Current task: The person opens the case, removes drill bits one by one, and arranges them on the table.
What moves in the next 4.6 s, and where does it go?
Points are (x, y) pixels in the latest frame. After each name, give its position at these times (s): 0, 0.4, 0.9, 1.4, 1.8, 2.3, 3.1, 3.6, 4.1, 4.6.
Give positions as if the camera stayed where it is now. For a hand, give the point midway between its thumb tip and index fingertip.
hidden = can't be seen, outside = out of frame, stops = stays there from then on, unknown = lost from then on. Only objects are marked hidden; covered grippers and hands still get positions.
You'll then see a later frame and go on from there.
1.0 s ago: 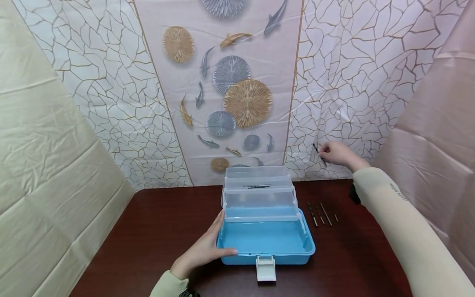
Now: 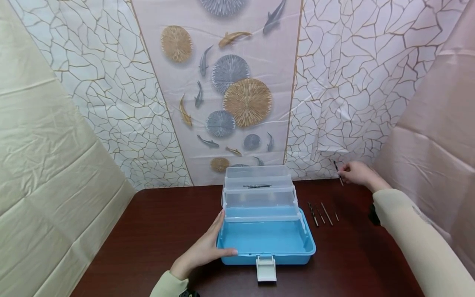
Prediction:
thick black drill bit with silver shank: (338, 173) (344, 189) (347, 202) (347, 211) (346, 213) (346, 213) stops
right hand: (343, 173) (348, 189) (351, 200) (352, 209) (351, 210) (350, 213) (348, 214) (347, 213) (348, 209) (353, 189)

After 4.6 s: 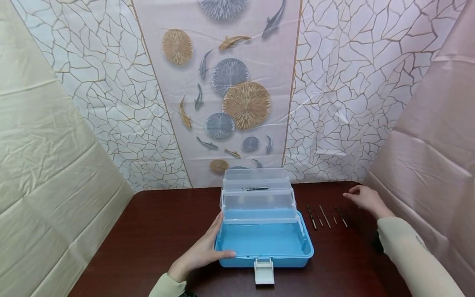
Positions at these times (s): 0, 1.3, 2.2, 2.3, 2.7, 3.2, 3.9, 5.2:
right hand: (351, 192) (302, 159) (266, 164) (264, 167) (256, 177) (254, 185) (256, 189) (257, 184)

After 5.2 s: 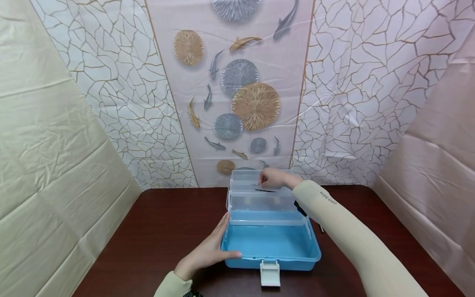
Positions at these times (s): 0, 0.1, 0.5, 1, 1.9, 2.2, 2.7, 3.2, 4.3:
long silver drill bit: (263, 185) (264, 183) (263, 174) (275, 168) (338, 163) (355, 165) (364, 171) (369, 187) (370, 218)
right hand: (264, 185) (265, 183) (264, 174) (277, 168) (334, 160) (351, 161) (362, 167) (366, 181) (371, 211)

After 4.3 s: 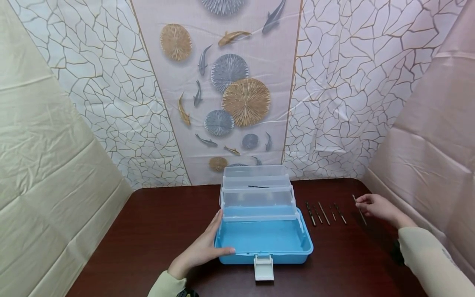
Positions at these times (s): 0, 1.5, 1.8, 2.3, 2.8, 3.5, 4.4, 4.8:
long silver drill bit: (360, 210) (355, 217) stops
right hand: (360, 203) (354, 209) (354, 209) (352, 210) (352, 210) (353, 208) (350, 192) (337, 181)

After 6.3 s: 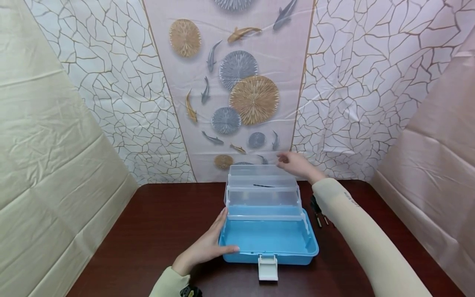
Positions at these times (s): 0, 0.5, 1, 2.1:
right hand: (281, 159) (268, 166) (267, 181) (270, 181)

